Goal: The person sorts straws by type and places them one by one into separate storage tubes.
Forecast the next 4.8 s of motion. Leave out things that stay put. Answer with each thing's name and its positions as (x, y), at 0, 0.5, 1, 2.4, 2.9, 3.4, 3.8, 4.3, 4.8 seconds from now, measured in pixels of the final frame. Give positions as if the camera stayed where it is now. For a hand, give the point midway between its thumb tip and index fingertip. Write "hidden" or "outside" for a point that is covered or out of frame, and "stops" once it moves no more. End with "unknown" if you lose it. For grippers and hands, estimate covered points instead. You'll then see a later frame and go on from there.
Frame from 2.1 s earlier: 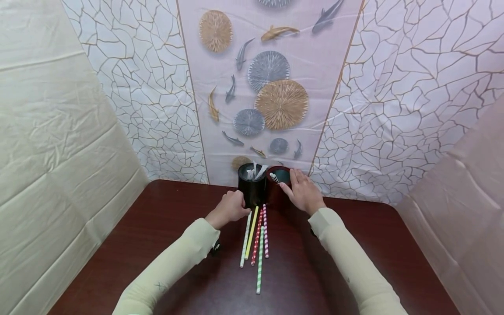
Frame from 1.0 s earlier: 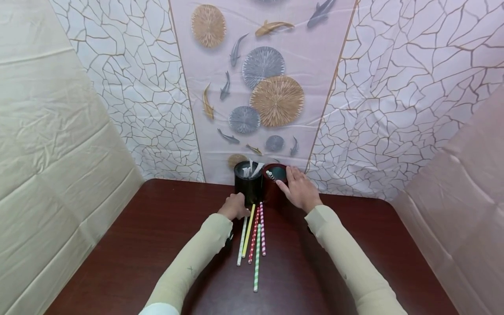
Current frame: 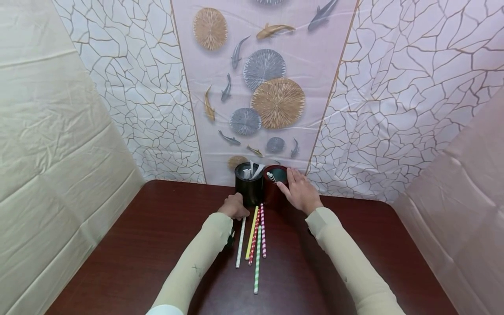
white patterned paper straw: (241, 240) (236, 238) (232, 233) (232, 192) (254, 172) (277, 139) (278, 155) (271, 175) (271, 175)
left hand: (250, 210) (246, 208) (241, 205) (241, 161) (263, 142) (280, 118) (280, 136) (276, 146) (266, 160)

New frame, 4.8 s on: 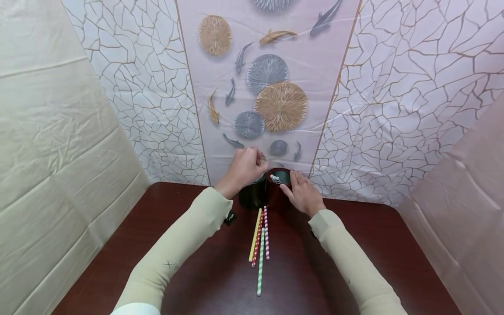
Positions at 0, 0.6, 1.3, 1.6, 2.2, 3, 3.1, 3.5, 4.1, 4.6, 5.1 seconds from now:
yellow paper straw: (255, 234) (255, 234) (255, 234) (255, 234) (255, 234) (256, 235) (255, 235) (255, 235) (251, 235) (248, 232) (243, 225)
left hand: (269, 162) (262, 191) (260, 207) (259, 206) (262, 209) (264, 211) (263, 212) (264, 215) (262, 212) (259, 211) (254, 204)

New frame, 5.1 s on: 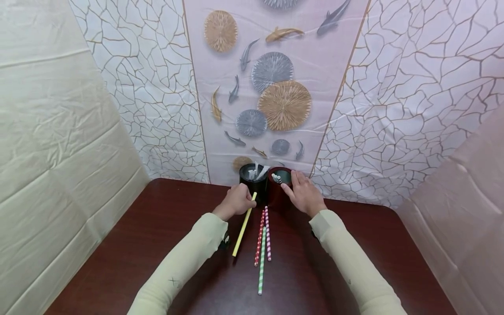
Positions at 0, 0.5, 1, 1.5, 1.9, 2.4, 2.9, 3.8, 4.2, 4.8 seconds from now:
yellow paper straw: (245, 224) (246, 215) (254, 193) (265, 158) (275, 140) (278, 147) (278, 174) stops
left hand: (255, 203) (259, 194) (266, 170) (274, 136) (279, 121) (280, 134) (280, 147) (267, 175) (265, 191) (267, 210)

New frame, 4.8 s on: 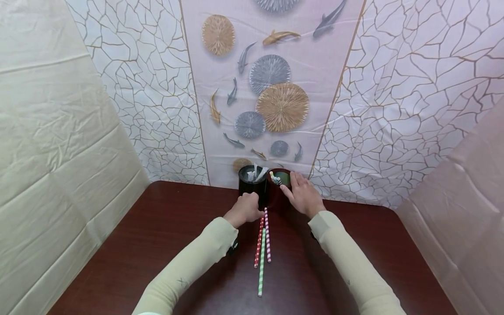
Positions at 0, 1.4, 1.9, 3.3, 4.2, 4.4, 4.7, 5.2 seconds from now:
red paper straw with white dots: (259, 240) (260, 239) (258, 238) (249, 232) (248, 213) (250, 204) (252, 186) (260, 155)
left hand: (266, 211) (267, 216) (266, 216) (258, 210) (259, 191) (260, 182) (262, 166) (268, 133)

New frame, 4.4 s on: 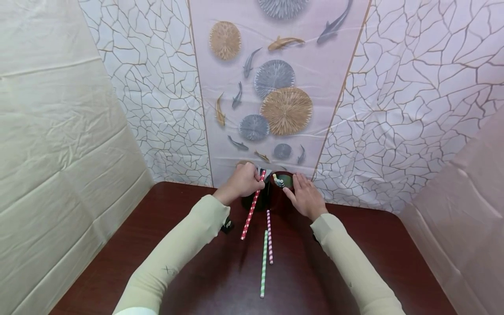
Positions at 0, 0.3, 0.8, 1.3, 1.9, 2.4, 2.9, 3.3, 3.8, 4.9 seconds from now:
red paper straw with white dots: (253, 205) (255, 188) (264, 157) (272, 137) (282, 158) (279, 173) stops
left hand: (263, 184) (266, 168) (272, 135) (274, 127) (284, 147) (279, 148) (270, 165) (264, 187) (265, 214) (270, 239)

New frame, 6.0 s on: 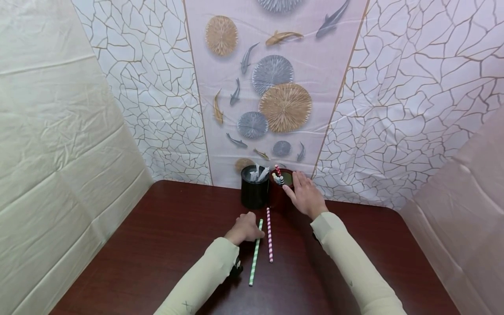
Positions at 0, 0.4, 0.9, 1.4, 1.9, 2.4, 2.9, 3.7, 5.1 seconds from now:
green and white striped paper straw: (256, 253) (254, 243) (252, 221) (249, 194) (256, 164) (269, 130) (279, 142) (283, 171) (283, 171)
left hand: (264, 231) (262, 222) (258, 204) (256, 178) (260, 150) (271, 124) (282, 136) (283, 151) (273, 204)

